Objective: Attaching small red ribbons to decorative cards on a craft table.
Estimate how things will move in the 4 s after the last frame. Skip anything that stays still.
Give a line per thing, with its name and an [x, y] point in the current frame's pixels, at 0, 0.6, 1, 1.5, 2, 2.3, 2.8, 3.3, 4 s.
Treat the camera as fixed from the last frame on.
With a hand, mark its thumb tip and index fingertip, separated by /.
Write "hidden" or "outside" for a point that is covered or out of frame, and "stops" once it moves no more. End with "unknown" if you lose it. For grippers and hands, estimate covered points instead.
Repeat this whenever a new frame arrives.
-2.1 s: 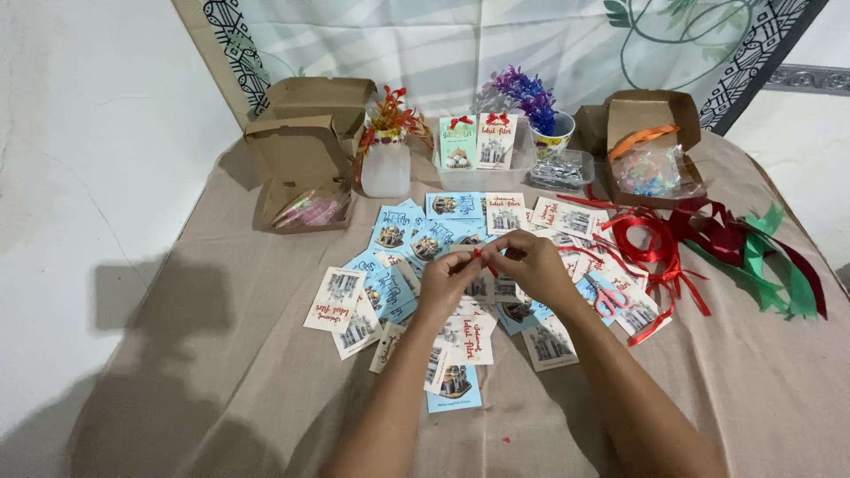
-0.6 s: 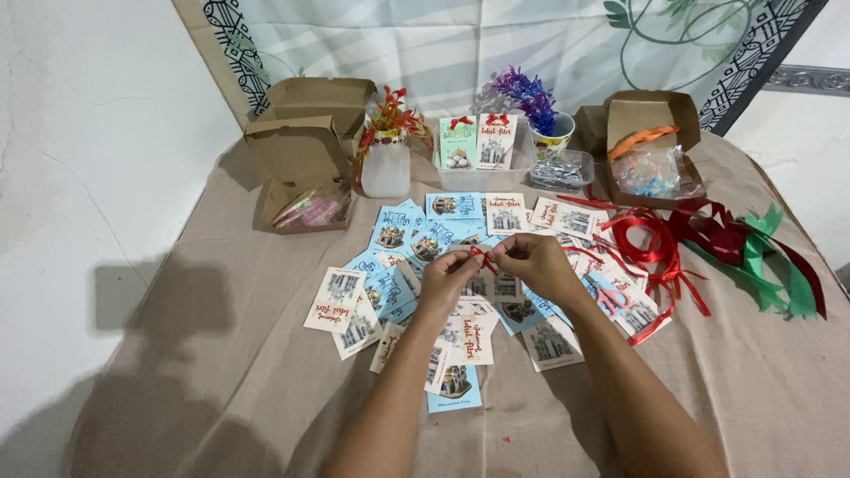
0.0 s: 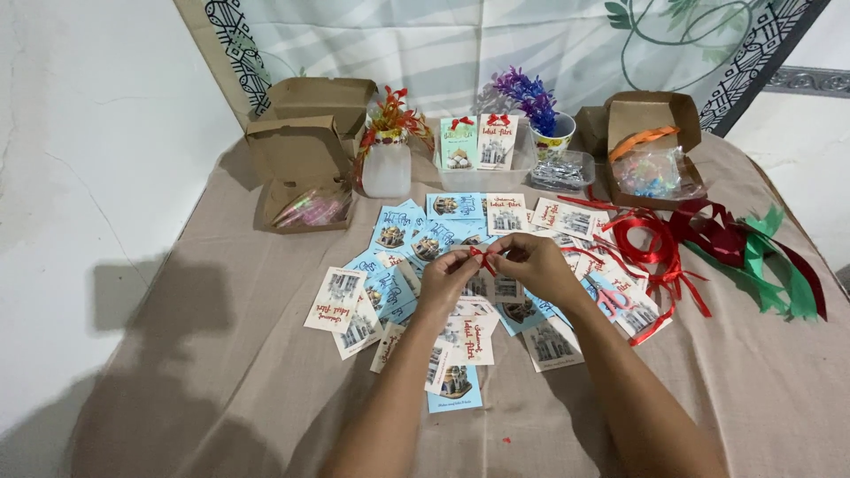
right hand: [491, 265]/[488, 257] [494, 255]/[490, 254] [491, 252]/[488, 255] [490, 262]/[485, 258] [491, 259]/[486, 258] [490, 257]/[485, 261] [500, 248]/[487, 247] [488, 261]/[485, 258] [486, 263]/[483, 243]

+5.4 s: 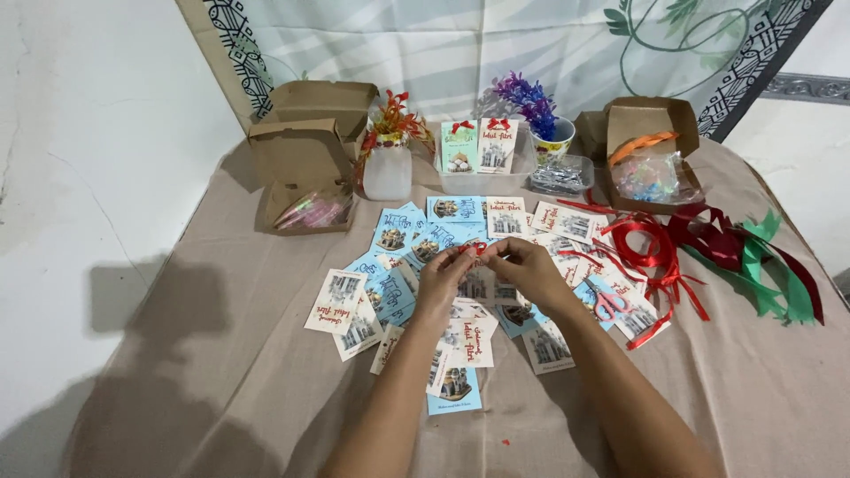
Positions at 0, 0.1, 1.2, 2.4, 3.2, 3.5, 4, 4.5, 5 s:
right hand: [486, 261]/[486, 262] [484, 262]/[483, 264] [493, 254]/[491, 258] [514, 238]/[507, 238] [504, 265]/[505, 253] [551, 244]/[552, 237] [626, 204]/[628, 198] [568, 174]/[566, 176] [575, 163]/[577, 176]

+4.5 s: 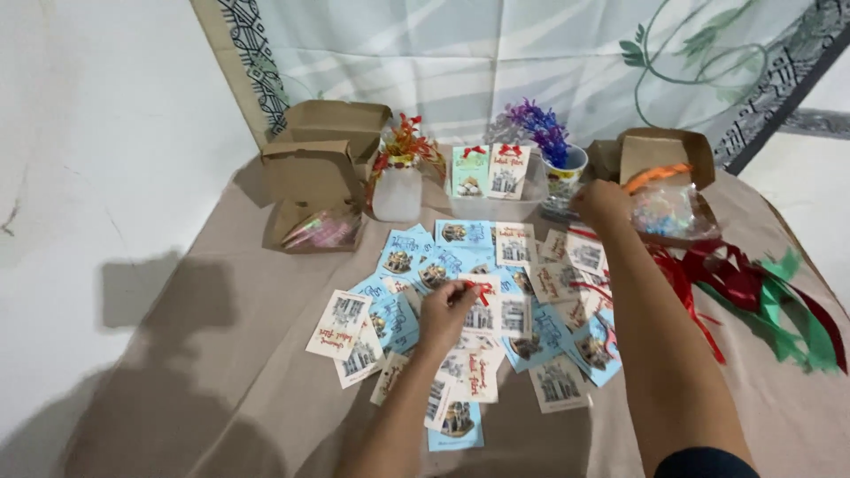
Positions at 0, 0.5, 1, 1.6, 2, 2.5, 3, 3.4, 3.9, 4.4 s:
small red ribbon bow: [479, 291] [480, 291] [479, 290] [479, 285] [477, 264] [438, 265] [492, 256] [488, 259] [480, 262] [479, 265]
small silver metal clip: hidden hidden [576, 193] [516, 220] [501, 239] [480, 266] hidden hidden hidden hidden
left hand: [482, 293]/[477, 295] [479, 293]/[476, 292] [480, 293]/[477, 290] [480, 286]/[476, 282] [474, 263]/[472, 269] [429, 259]/[434, 272] [490, 251]/[488, 257] [487, 254]/[483, 260] [479, 260]/[473, 264] [478, 262]/[472, 266]
right hand: [580, 204]/[577, 206] [587, 193]/[588, 206] [581, 194]/[580, 194] [524, 222]/[521, 223] [477, 266]/[472, 262] [481, 267]/[481, 264] [487, 265]/[486, 257] [486, 265]/[483, 258] [476, 271]/[475, 259] [474, 269]/[472, 263]

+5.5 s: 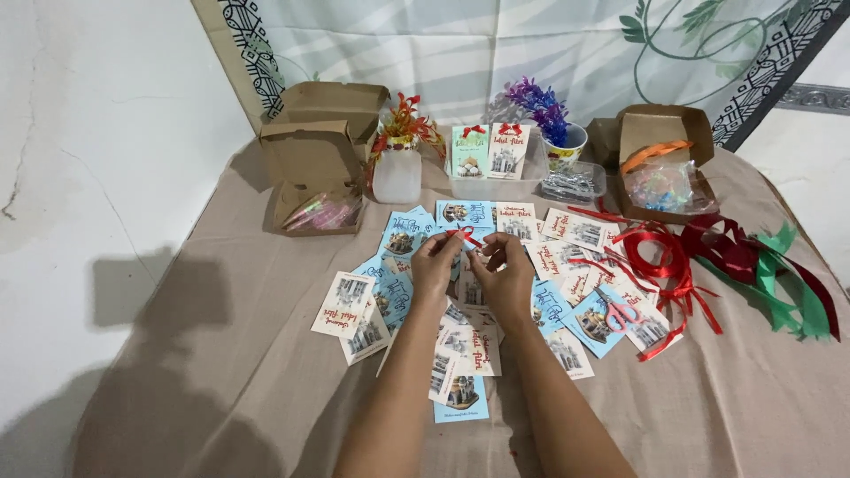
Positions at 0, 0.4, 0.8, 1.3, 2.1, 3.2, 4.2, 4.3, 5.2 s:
small red ribbon bow: [466, 236] [469, 237] [460, 253] stops
left hand: [466, 234]/[462, 238] [467, 237]/[464, 244] [466, 247]/[463, 254] [469, 246]/[464, 252] [473, 248]/[469, 254] [466, 259]/[468, 251] [466, 252]/[465, 250] stops
right hand: [470, 254]/[485, 242] [475, 249]/[471, 244] [473, 253]/[469, 251] [473, 252]/[471, 249] [475, 253]/[471, 246] [476, 257]/[473, 254] [471, 255]/[470, 244] [471, 256]/[469, 246] [473, 253]/[468, 252]

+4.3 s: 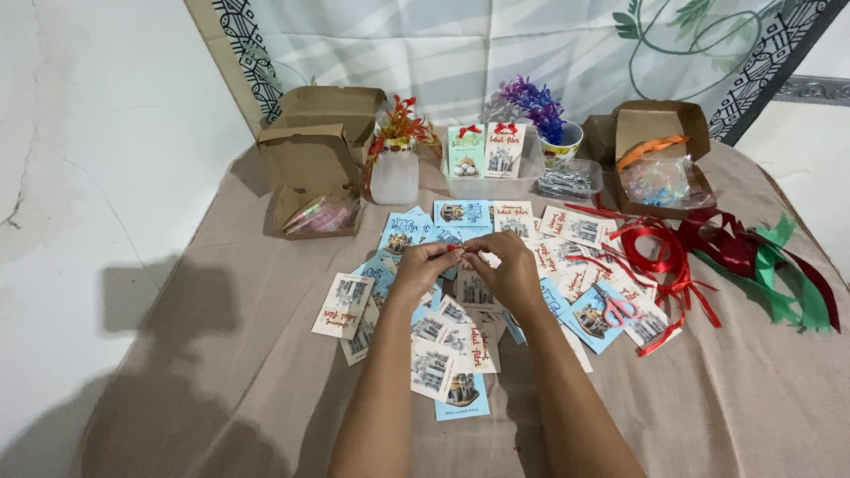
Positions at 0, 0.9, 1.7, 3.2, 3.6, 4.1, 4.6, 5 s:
small red ribbon bow: [458, 250] [455, 252] [454, 259] [468, 249] [475, 256] [480, 244] stops
left hand: [462, 250]/[462, 249] [463, 248]/[459, 251] [464, 251]/[458, 252] [466, 246]/[472, 241] [469, 249]/[474, 246] [477, 239]/[479, 236] [477, 235]/[475, 232] [485, 239]/[484, 238]
right hand: [468, 255]/[466, 246] [470, 252]/[465, 251] [465, 257]/[464, 262] [478, 251]/[476, 249] [484, 249]/[480, 246] [489, 238]/[480, 248] [483, 240]/[478, 253] [499, 232]/[490, 221]

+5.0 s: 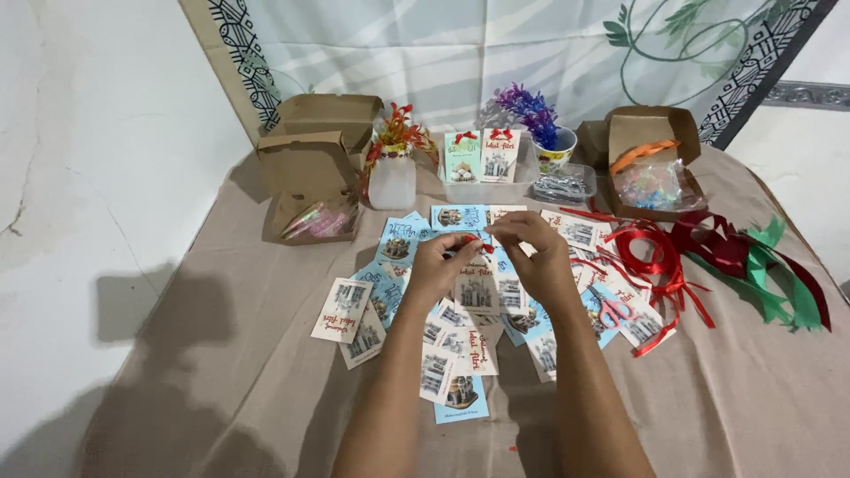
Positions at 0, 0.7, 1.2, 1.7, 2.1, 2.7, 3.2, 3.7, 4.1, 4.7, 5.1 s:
left hand: [483, 243]/[481, 242] [487, 247]/[488, 245] [477, 235]/[480, 235] [473, 233]/[474, 234] [479, 236]/[482, 234] [479, 233]/[478, 229] [471, 230]/[473, 224] [473, 232]/[475, 226] [480, 229]/[480, 228] [478, 233]/[475, 233] [475, 235]/[473, 233]

